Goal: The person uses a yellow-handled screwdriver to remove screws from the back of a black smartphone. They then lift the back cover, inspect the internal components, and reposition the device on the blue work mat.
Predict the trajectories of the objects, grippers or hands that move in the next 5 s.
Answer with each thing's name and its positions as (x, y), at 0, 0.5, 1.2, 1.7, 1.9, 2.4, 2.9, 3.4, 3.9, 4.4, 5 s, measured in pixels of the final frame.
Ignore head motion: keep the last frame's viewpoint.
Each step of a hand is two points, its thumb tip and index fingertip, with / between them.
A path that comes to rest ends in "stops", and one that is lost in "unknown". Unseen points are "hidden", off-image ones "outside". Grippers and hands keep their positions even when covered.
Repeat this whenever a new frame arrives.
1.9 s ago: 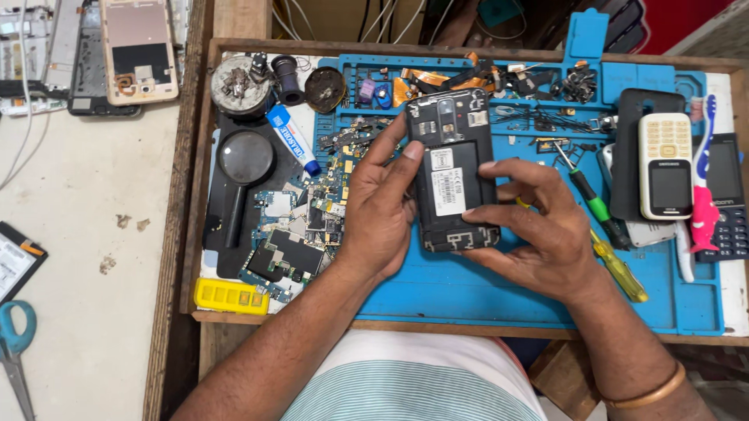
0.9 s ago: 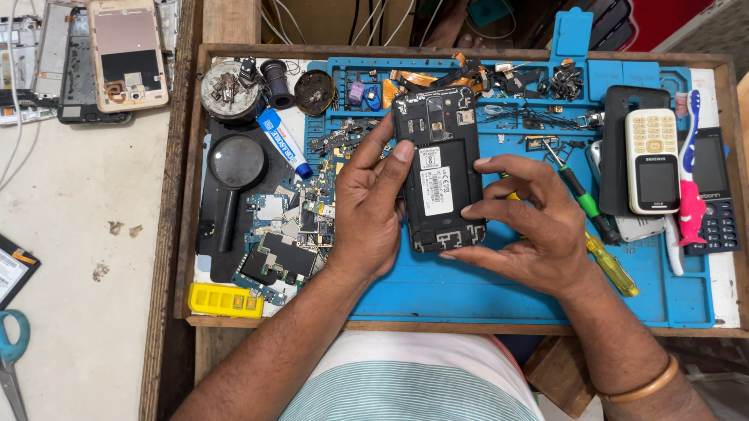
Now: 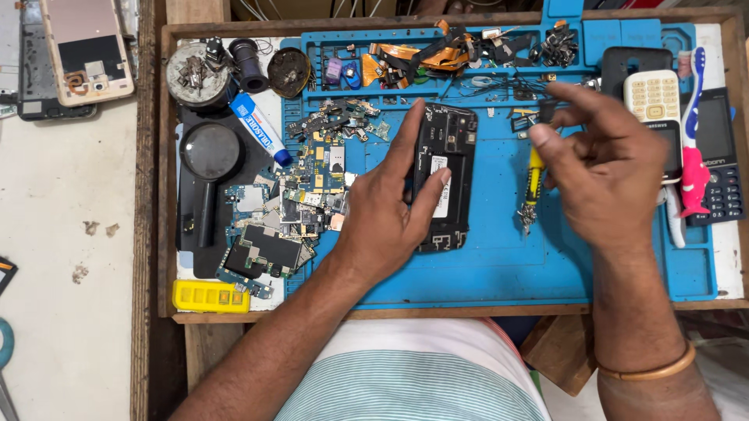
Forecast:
black LG smartphone: (445, 178) (457, 187) (450, 178) (450, 178) (450, 177) (454, 175) (455, 175) (458, 175) (458, 175) (459, 177) (485, 173)
yellow and black screwdriver: (535, 170) (560, 175) (558, 202) (538, 211) (542, 212) (557, 178) (563, 164) (562, 156) (534, 156) stops
small black phone speaker cover: (440, 242) (449, 244) (461, 233) (462, 232) (462, 231) (468, 230) (481, 227) (425, 194) (469, 269) (554, 228) hidden
left hand: (444, 177)/(411, 101) (451, 271)/(459, 236) (470, 259)/(464, 220) (469, 258)/(462, 218) (469, 257)/(463, 218) (475, 252)/(464, 222) (473, 242)/(472, 218) (460, 204)/(454, 194) (481, 293)/(472, 268) (449, 253)/(447, 221) (464, 256)/(461, 211)
right hand: (533, 133)/(550, 88) (557, 164)/(596, 136) (536, 222)/(609, 174) (514, 229)/(578, 192) (520, 230)/(590, 187) (532, 206)/(601, 136) (547, 180)/(620, 118) (546, 169)/(597, 93) (507, 289)/(500, 259) (567, 240)/(576, 229) (530, 264)/(540, 208)

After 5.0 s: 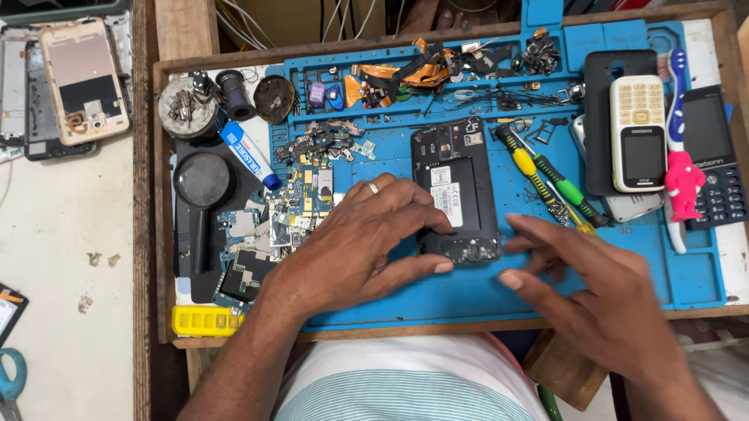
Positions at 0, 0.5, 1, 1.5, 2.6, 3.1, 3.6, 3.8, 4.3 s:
black LG smartphone: (456, 191) (432, 152) (414, 168) (419, 167) (422, 165) (413, 177) (408, 174) (408, 172) (418, 183)
left hand: (443, 272)/(440, 227) (414, 198)/(363, 131) (366, 160)/(409, 153) (367, 156)/(412, 155) (368, 151)/(411, 155) (378, 161)/(360, 102) (376, 165)/(360, 107) (379, 164)/(363, 106) (382, 164)/(375, 108)
right hand: (515, 275)/(522, 219) (490, 216)/(499, 151) (476, 233)/(463, 184) (480, 230)/(465, 179) (474, 236)/(473, 168) (481, 229)/(485, 182) (521, 189)/(537, 160) (527, 180)/(541, 156) (534, 170)/(544, 144)

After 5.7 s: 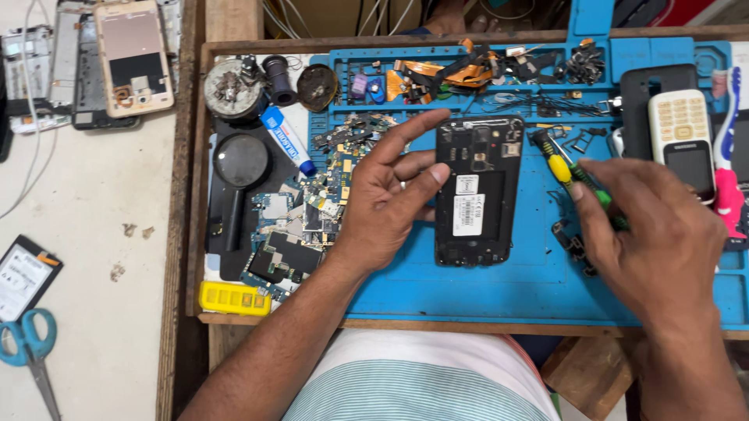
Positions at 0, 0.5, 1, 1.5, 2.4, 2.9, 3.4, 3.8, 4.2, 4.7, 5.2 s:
black LG smartphone: (477, 191) (492, 210) (489, 219) (488, 248) (466, 222) (462, 223) (428, 214) (427, 223) (428, 226) (426, 213) (433, 215)
left hand: (443, 171)/(441, 113) (455, 190)/(465, 133) (448, 180)/(465, 141) (498, 265)/(483, 135) (442, 167)/(439, 144) (419, 167)/(466, 121) (363, 143)/(421, 124) (394, 151)/(420, 136) (413, 166)/(422, 140) (479, 209)/(424, 131) (490, 218)/(433, 134)
right hand: (572, 188)/(582, 164) (514, 240)/(518, 190) (516, 245)/(514, 195) (505, 247)/(498, 190) (539, 229)/(496, 216) (512, 241)/(484, 213) (461, 285)/(464, 274) (452, 301)/(455, 283) (454, 291)/(458, 271) (454, 291)/(464, 272) (462, 292)/(473, 276)

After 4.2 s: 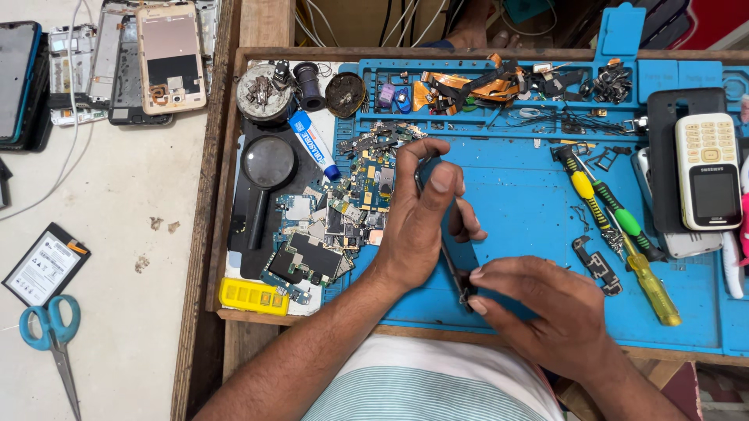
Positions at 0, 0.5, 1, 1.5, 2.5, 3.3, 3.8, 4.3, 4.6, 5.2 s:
black LG smartphone: (451, 236) (449, 223) (456, 225) (453, 230) (425, 208) (443, 225) (433, 218) (450, 226) (467, 238) (489, 261)
left hand: (442, 176)/(447, 151) (506, 222)/(451, 142) (517, 231)/(459, 145) (473, 183)/(451, 138) (347, 131)/(437, 102) (388, 139)/(472, 134) (394, 140)/(452, 137) (416, 148)/(494, 150) (443, 206)/(518, 184) (443, 326)/(515, 238)
right hand: (473, 303)/(478, 283) (472, 303)/(485, 284) (481, 304)/(493, 288) (493, 299)/(503, 290) (534, 241)/(544, 223) (472, 308)/(481, 300) (458, 314)/(444, 291) (462, 286)/(471, 274) (521, 231)/(562, 187) (528, 259)/(565, 235)

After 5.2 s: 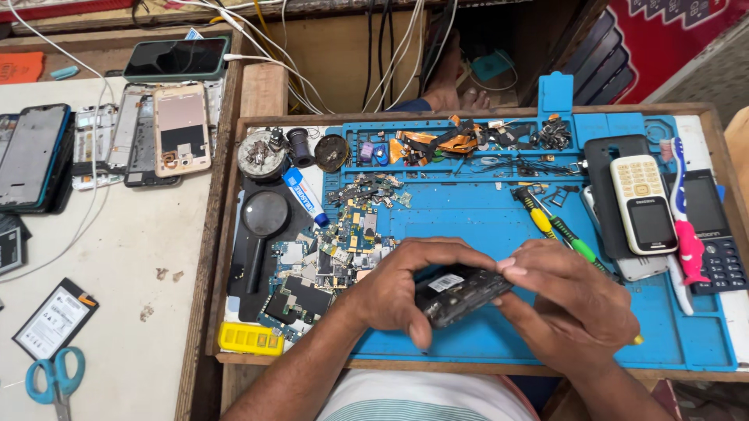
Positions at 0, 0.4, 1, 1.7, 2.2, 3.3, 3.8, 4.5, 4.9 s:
black LG smartphone: (459, 292) (463, 297) (457, 234) (487, 258) (492, 263) (484, 262) (479, 253) (484, 245) (496, 250)
left hand: (417, 350)/(483, 272) (459, 381)/(476, 264) (483, 268)/(455, 198) (475, 262)/(485, 226) (474, 267)/(489, 236) (466, 243)/(484, 227) (454, 228)/(477, 218) (444, 218)/(500, 234) (467, 240)/(499, 224)
right hand: (492, 290)/(518, 267) (496, 293)/(517, 268) (534, 240)/(510, 229) (566, 210)/(531, 221) (576, 215)/(537, 232) (571, 216)/(519, 225) (556, 223)/(515, 225) (551, 213)/(533, 195) (548, 225)/(538, 185)

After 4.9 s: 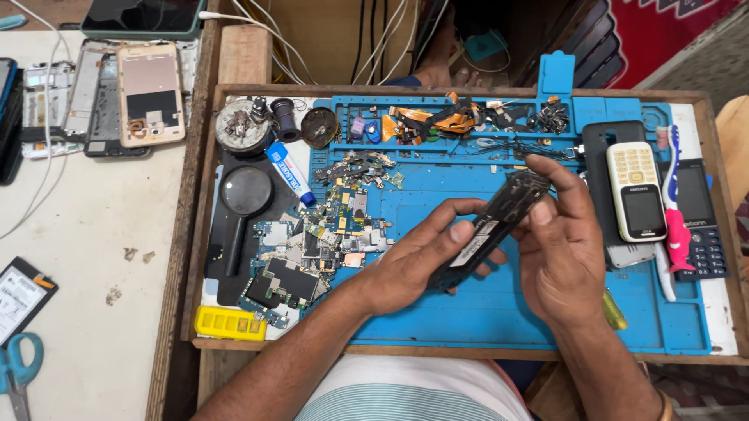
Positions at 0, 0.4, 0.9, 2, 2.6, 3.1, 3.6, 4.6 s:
black LG smartphone: (489, 232) (498, 239) (488, 241) (495, 258) (494, 275) (519, 253) (516, 259) (469, 190)
left hand: (462, 221)/(491, 206) (456, 223)/(491, 227) (448, 213)/(493, 246) (470, 280)/(482, 239) (473, 315)/(481, 243) (492, 293)/(508, 238) (489, 271)/(484, 258) (430, 197)/(450, 208)
right hand: (544, 207)/(534, 165) (586, 222)/(549, 216) (577, 219)/(531, 213) (593, 237)/(538, 257) (599, 254)/(544, 284) (582, 198)/(529, 211) (557, 205)/(517, 191) (506, 220)/(483, 210)

